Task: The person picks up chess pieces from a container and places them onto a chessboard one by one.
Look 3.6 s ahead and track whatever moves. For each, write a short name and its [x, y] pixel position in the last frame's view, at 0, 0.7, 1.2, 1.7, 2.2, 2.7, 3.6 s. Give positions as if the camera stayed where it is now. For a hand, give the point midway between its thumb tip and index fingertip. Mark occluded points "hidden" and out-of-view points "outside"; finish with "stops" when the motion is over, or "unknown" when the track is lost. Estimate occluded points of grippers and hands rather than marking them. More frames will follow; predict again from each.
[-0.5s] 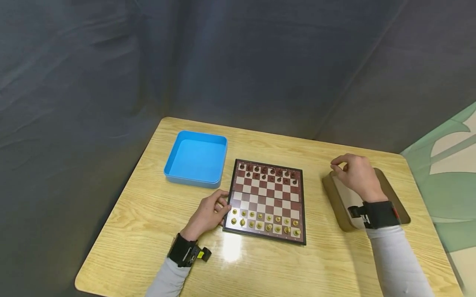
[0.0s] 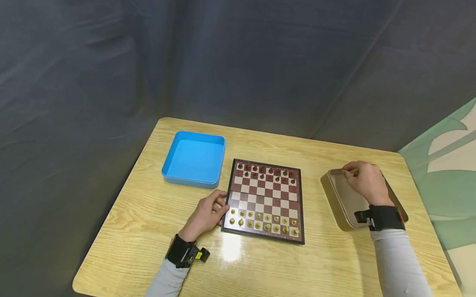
dark chess pawn: hidden hidden hidden [355, 183] [349, 170] [304, 161] [255, 161]
right hand: [350, 172] [362, 180] [363, 184] [362, 183] [357, 170] [311, 161] [261, 159]

